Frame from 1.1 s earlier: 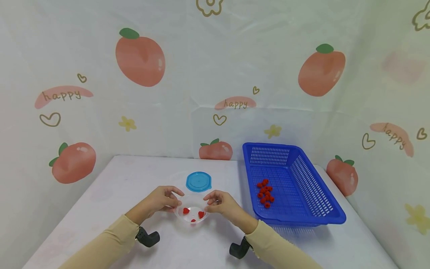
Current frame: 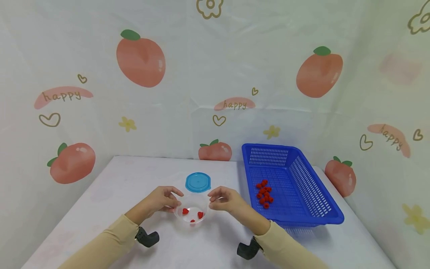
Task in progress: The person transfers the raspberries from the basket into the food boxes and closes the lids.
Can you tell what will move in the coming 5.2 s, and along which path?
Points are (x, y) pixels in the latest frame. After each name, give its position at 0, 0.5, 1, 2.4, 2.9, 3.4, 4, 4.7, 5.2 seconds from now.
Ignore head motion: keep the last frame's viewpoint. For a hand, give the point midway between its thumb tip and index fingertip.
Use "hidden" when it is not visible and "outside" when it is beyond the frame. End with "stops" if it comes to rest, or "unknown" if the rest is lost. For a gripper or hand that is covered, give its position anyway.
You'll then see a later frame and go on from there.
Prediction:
red raspberry: (269, 189) (269, 189) (269, 189) (269, 189) (269, 189) (269, 189) (268, 188) (270, 177) (273, 165)
right hand: (206, 202) (218, 193) (242, 166) (267, 184) (269, 191) (268, 192) (268, 192) (268, 180) (271, 167)

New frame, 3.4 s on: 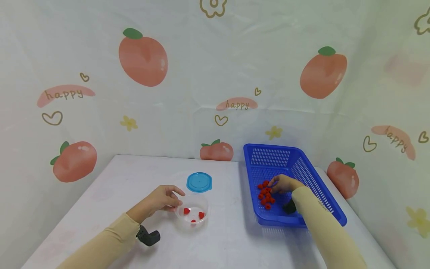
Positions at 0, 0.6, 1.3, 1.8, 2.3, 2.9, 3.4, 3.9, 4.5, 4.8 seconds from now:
red raspberry: (271, 190) (270, 189) (272, 177) (275, 166) (274, 162) (262, 161) (246, 166) (230, 178) (214, 192) (209, 199)
right hand: (270, 193) (269, 193) (270, 181) (273, 168) (271, 163) (258, 162) (241, 167) (226, 180) (210, 194) (205, 200)

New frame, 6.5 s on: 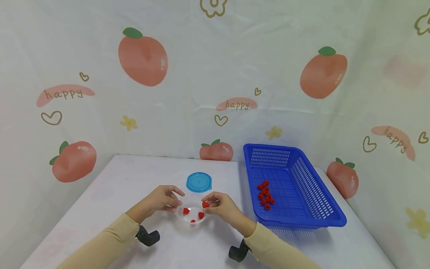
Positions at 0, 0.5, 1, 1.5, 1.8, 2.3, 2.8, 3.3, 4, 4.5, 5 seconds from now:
red raspberry: (206, 204) (196, 221) stops
right hand: (201, 208) (201, 208) (201, 207) (205, 199) (213, 188) (247, 157) (264, 152) (266, 169) (267, 189) (266, 193) (265, 194)

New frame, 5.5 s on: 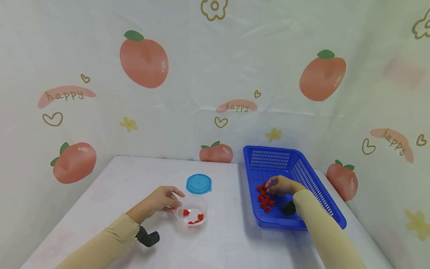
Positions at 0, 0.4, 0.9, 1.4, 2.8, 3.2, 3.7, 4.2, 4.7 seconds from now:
red raspberry: (267, 191) (267, 185) (264, 174) (261, 158) (211, 192) (208, 203) (207, 205) (206, 206) (200, 219)
right hand: (266, 192) (265, 187) (262, 177) (258, 160) (208, 194) (204, 206) (202, 209) stops

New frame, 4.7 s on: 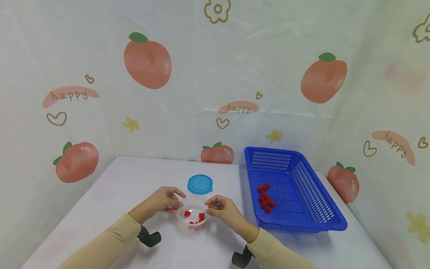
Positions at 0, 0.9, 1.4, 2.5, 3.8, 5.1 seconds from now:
right hand: (203, 210) (209, 204) (239, 172) (265, 182) (267, 200) (268, 201)

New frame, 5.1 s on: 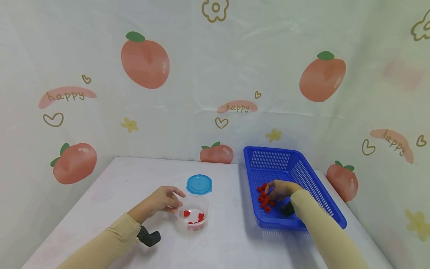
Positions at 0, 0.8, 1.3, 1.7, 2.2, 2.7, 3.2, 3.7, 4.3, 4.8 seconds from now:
red raspberry: (265, 195) (266, 194) (266, 180) (267, 168) (254, 166) (235, 172) (215, 192) (209, 203) (207, 206) (207, 207)
right hand: (268, 200) (269, 199) (266, 183) (265, 171) (253, 168) (233, 174) (213, 193) (205, 205) (203, 208) (202, 210)

